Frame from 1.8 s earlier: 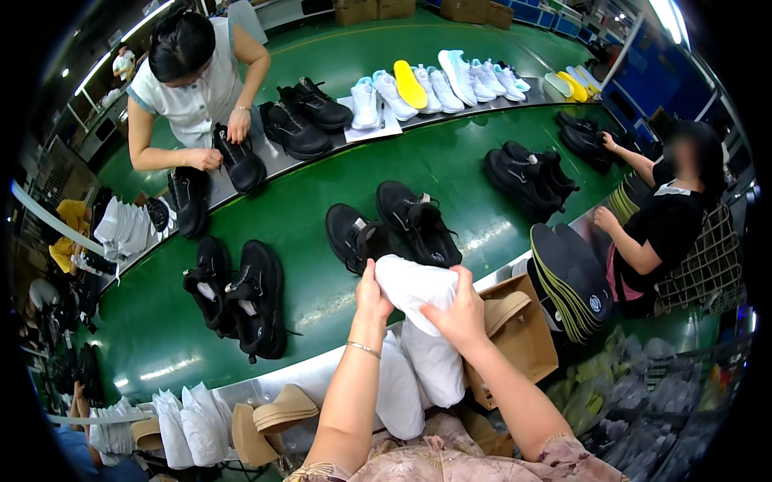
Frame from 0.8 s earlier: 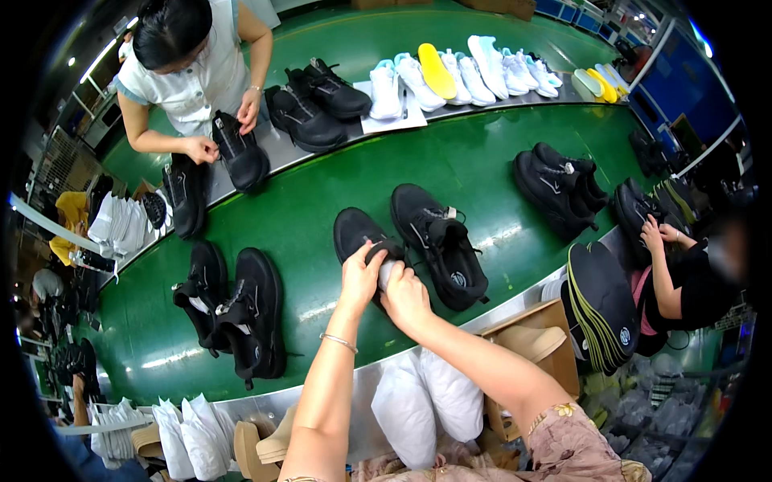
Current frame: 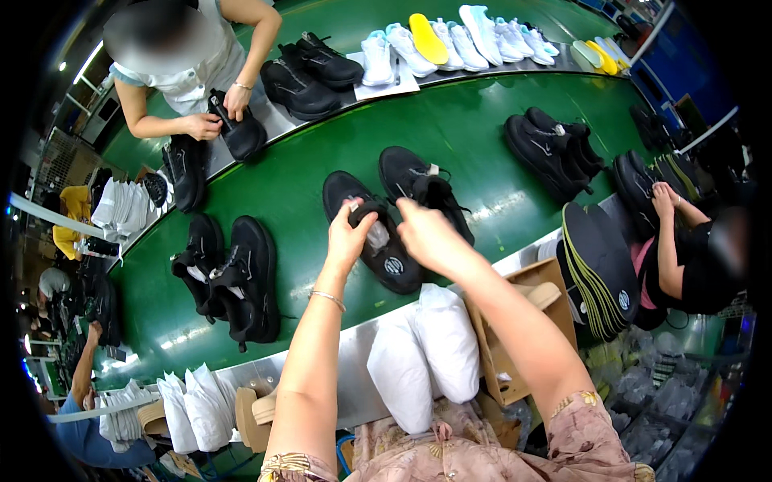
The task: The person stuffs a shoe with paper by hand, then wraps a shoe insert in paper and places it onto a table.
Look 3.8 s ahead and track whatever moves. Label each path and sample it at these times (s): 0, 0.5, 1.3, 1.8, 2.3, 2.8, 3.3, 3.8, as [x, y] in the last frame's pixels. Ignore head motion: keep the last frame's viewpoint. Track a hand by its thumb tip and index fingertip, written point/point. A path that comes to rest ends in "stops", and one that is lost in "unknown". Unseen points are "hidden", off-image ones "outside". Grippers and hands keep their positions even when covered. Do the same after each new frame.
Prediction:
black sneaker: [369, 231] [370, 231] [363, 231] [362, 239] [347, 243] stops
black sneaker: [422, 193] [422, 193] [422, 193] [422, 193] [422, 193] [422, 193] [422, 193] [399, 207]
white paper-wrapped shoe insert: [448, 343] [448, 343] [448, 343] [448, 343] [459, 357] [467, 379] [458, 338] [506, 298]
left hand: [373, 217]/[359, 202] [379, 243]/[339, 233] [377, 248]/[372, 254] [368, 240]/[368, 238] [434, 345]/[416, 326] [448, 340]/[470, 332] [433, 296]/[446, 299] [426, 205]/[418, 216]
right hand: [402, 227]/[402, 207] [483, 365]/[481, 355] [488, 397]/[485, 391] [446, 405]/[474, 382] [457, 404]/[490, 384] [465, 423]/[504, 396] [459, 372]/[494, 351] [509, 346]/[544, 325]

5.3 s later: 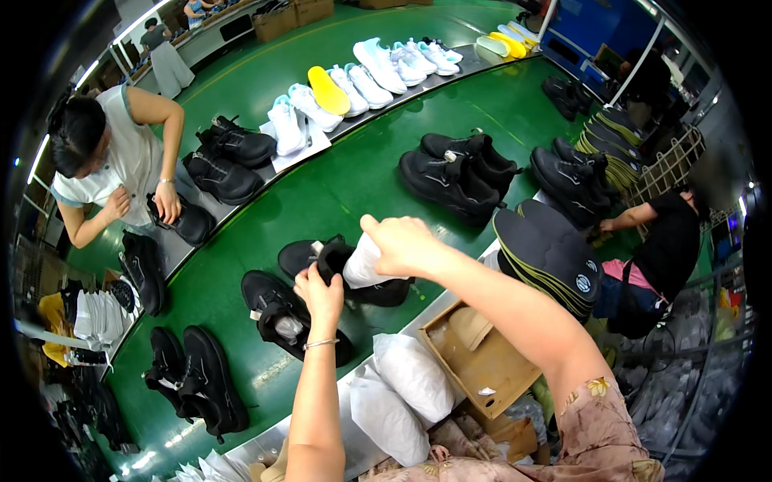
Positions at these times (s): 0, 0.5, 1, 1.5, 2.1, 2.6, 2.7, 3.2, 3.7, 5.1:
black sneaker: [338, 270] [322, 271] [330, 266] [331, 270] [329, 290] stops
white paper-wrapped shoe insert: [368, 261] [342, 274] [344, 272] hidden hidden [320, 297] stops
white paper-wrapped shoe insert: [223, 470] [223, 470] [223, 470] [223, 470] [223, 470] [223, 470] outside outside [340, 426] [463, 192]
left hand: [336, 277]/[312, 263] [327, 267]/[318, 261] [335, 260]/[331, 254] [334, 262]/[331, 255] [273, 403]/[226, 371] outside outside outside outside/[308, 464] [456, 156]/[458, 164]
right hand: [386, 257]/[378, 234] [360, 279]/[355, 259] [355, 274]/[355, 262] [351, 278]/[346, 262] [450, 319]/[439, 303] [468, 353]/[461, 337] [465, 356]/[458, 342] [412, 418]/[403, 406] [400, 431]/[384, 429] [497, 209]/[509, 189]

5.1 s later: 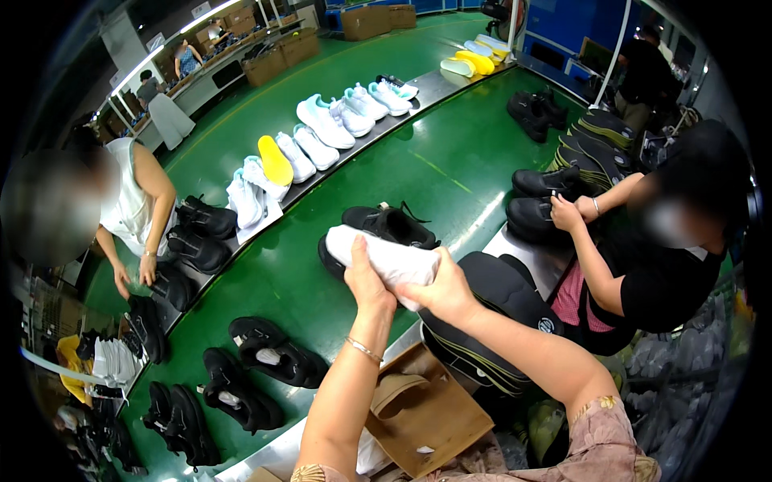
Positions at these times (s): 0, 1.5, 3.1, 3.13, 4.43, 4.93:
white paper-wrapped shoe insert: [384, 261] [386, 244] hidden hidden hidden hidden
white paper-wrapped shoe insert: hidden hidden outside outside [228, 388] [291, 398]
black sneaker: [388, 225] [376, 237] [355, 252] stops
left hand: [356, 236]/[370, 237] [376, 231]/[370, 227] outside outside [208, 449]/[207, 432] [255, 432]/[268, 400]
right hand: [400, 286]/[428, 256] [388, 251]/[399, 236] [309, 328]/[309, 317] [305, 329]/[306, 318] [231, 413]/[229, 416] [309, 403]/[303, 409]

